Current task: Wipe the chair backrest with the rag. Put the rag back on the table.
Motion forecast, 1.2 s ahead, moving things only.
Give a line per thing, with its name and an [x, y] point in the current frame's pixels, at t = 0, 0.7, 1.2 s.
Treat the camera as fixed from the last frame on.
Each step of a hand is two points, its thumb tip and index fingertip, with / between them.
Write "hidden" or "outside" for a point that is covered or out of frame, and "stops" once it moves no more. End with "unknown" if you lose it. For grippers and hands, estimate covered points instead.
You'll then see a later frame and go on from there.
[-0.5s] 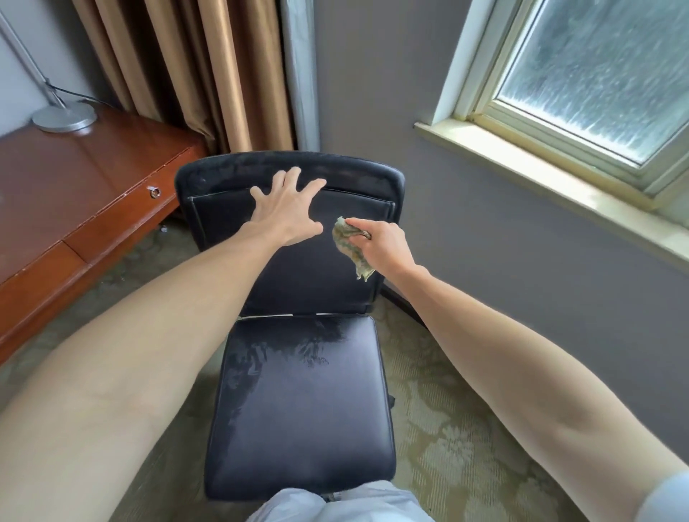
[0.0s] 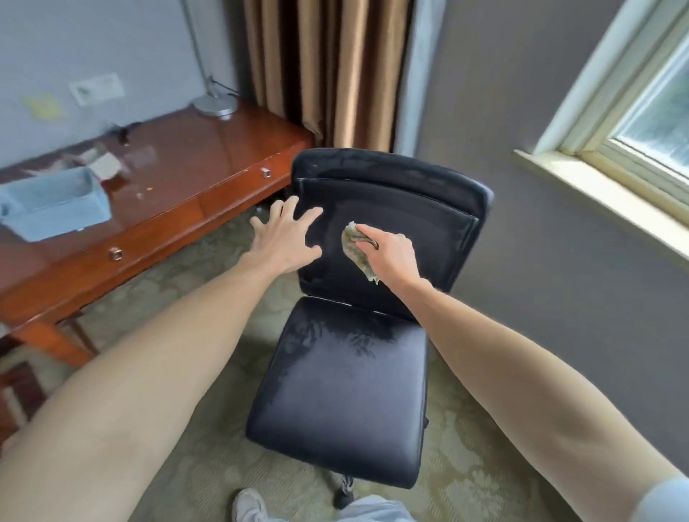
crumpled olive-green rag: [356, 250] [30, 273] outside
left hand: [318, 245]/[318, 204] outside outside
right hand: [363, 239]/[357, 225] [26, 264]/[14, 251] outside

